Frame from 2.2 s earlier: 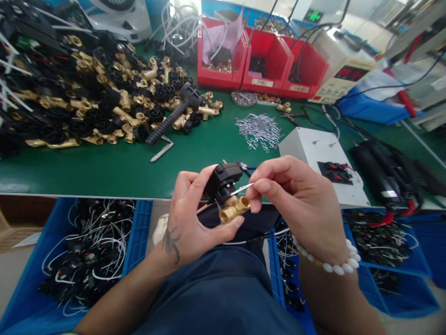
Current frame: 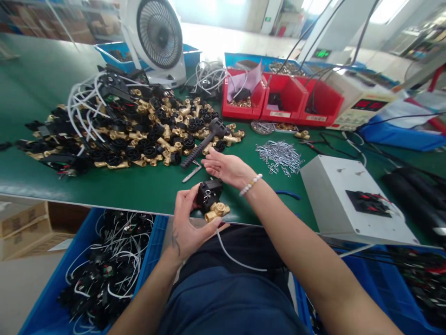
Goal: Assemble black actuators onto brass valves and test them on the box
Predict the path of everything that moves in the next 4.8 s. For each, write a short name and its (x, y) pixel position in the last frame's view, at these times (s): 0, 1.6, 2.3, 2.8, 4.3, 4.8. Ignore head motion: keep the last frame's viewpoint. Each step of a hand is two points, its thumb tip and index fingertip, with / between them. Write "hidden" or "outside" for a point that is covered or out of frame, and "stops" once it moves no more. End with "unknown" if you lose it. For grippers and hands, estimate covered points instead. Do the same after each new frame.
black actuator with brass valve: (211, 198) (251, 200) (251, 201) (248, 202) (247, 200) (255, 201)
dark rubber mallet: (208, 138) hidden (417, 141) (282, 195) (283, 199) (331, 178)
small steel cotter pin: (208, 196) (251, 198) (251, 200) (249, 203) hidden (253, 203)
left hand: (219, 216)/(204, 185) (256, 218)/(247, 184) (257, 220)/(248, 185) (256, 219)/(247, 184) (257, 218)/(249, 184) (259, 219)/(253, 184)

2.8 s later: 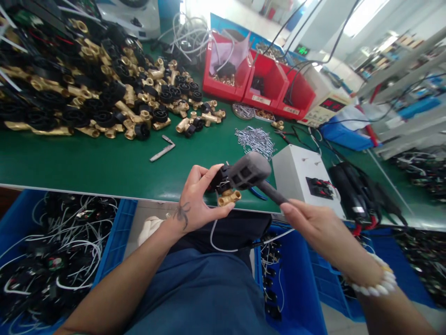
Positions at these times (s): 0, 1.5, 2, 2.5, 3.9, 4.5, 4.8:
black actuator with brass valve: (224, 183) (222, 182) (230, 182) (230, 182) (234, 186) stops
dark rubber mallet: (256, 178) (256, 182) (301, 162) (357, 136) (243, 153) (328, 156) (338, 168)
left hand: (230, 201)/(224, 165) (231, 200)/(226, 165) (233, 201)/(230, 165) (233, 201)/(230, 165) (236, 206)/(229, 188) (233, 203)/(225, 188) (233, 203)/(224, 188)
right hand: (305, 200)/(308, 225) (285, 207)/(300, 223) (298, 198)/(308, 218) (298, 196)/(306, 214) (238, 187)/(241, 190) (277, 193)/(282, 200) (332, 194)/(313, 225)

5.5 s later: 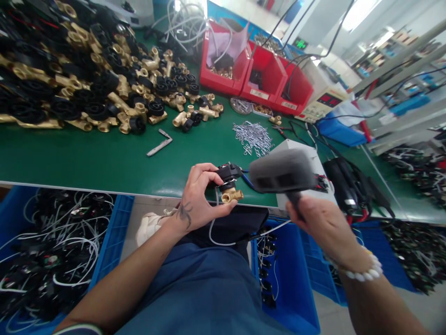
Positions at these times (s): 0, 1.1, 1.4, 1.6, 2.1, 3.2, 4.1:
dark rubber mallet: (286, 179) (292, 172) (255, 180) (300, 166) (245, 151) (268, 173) (292, 161)
right hand: (299, 196)/(298, 223) (302, 189)/(298, 219) (282, 192)/(291, 219) (295, 188)/(289, 218) (233, 184)/(235, 180) (294, 190)/(292, 213) (294, 184)/(298, 208)

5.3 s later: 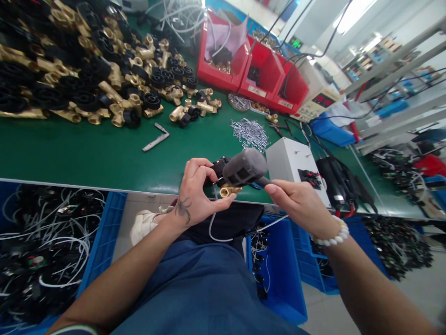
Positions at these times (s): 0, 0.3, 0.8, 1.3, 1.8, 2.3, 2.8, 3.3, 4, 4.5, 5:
dark rubber mallet: (249, 171) (233, 121) (177, 102) stops
blue-handled cutting pliers: (255, 186) (255, 186) (244, 170) (243, 187) (252, 183) (287, 171) (269, 174) (255, 178) (254, 177) (312, 163) (248, 183)
right hand: (271, 181)/(282, 204) (234, 138)/(233, 134) (236, 168)/(241, 152) (243, 200)/(247, 183) (263, 182)/(255, 174) (274, 174)/(268, 168) (271, 175)/(261, 166) (271, 178)/(261, 173) (270, 176)/(261, 170) (277, 169)/(270, 163) (269, 181)/(258, 177)

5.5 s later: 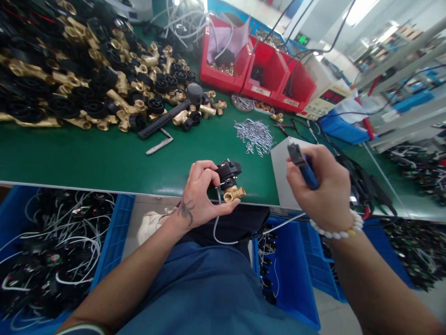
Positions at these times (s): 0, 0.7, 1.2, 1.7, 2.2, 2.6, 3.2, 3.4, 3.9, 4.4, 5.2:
black actuator with brass valve: (230, 179) (230, 179) (231, 179) (230, 179) (230, 179) (230, 178) (229, 179) (229, 177) (228, 178) (229, 177) (239, 180)
blue-handled cutting pliers: (301, 163) (251, 189) (316, 160) (249, 189) (287, 169) (302, 169) (258, 180) (246, 185) (278, 170) (244, 185) (254, 176)
small steel cotter pin: (228, 181) (229, 181) (229, 182) (229, 182) (228, 181) (228, 181) (228, 180) (227, 180) (227, 180) (231, 181) (238, 183)
left hand: (233, 198)/(216, 188) (233, 198)/(221, 185) (234, 199)/(220, 186) (233, 199)/(219, 187) (232, 198)/(218, 187) (233, 198)/(218, 187) (232, 198)/(218, 187) (233, 198)/(217, 187) (231, 198)/(217, 186) (232, 198)/(217, 187) (242, 203)/(231, 188)
right hand: (277, 175)/(269, 168) (237, 203)/(223, 180) (271, 173)/(267, 168) (270, 187)/(261, 184) (280, 175)/(272, 169) (277, 174)/(269, 169) (272, 181)/(260, 177) (268, 186)/(256, 181) (274, 178)/(262, 170) (269, 184)/(255, 180) (254, 178)/(257, 159)

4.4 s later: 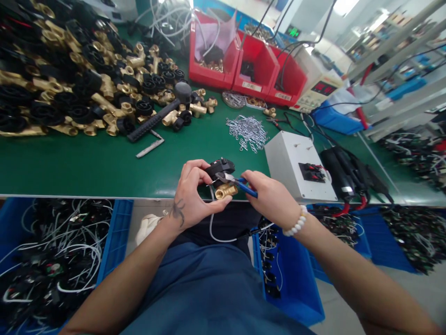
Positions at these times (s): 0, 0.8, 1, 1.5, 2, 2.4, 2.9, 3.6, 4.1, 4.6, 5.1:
black actuator with brass valve: (222, 176) (231, 178) (244, 186) (261, 192) (260, 187) (245, 195) (248, 198) (258, 211) (265, 217) (263, 222) (249, 203)
blue-handled cutting pliers: (238, 183) (247, 173) stops
small steel cotter pin: (223, 180) (230, 182) (247, 192) (260, 201) (254, 197) (242, 204) (244, 220) (266, 238) (258, 229) (252, 221) (247, 215)
left hand: (226, 197)/(210, 186) (236, 202)/(222, 187) (254, 217)/(244, 195) (248, 203)/(253, 203) (246, 188)/(242, 165) (239, 174)/(242, 179) (249, 188)/(236, 177) (260, 220)/(247, 186) (264, 247)/(260, 191) (263, 249)/(261, 191) (242, 187)/(244, 182)
right hand: (262, 181)/(249, 177) (247, 175)/(250, 156) (250, 186)/(248, 157) (271, 196)/(266, 166) (269, 195)/(260, 158) (300, 140)/(301, 134) (292, 141)/(291, 139) (293, 142)/(293, 141) (299, 138)/(296, 141) (302, 136)/(300, 143) (302, 134)/(297, 144)

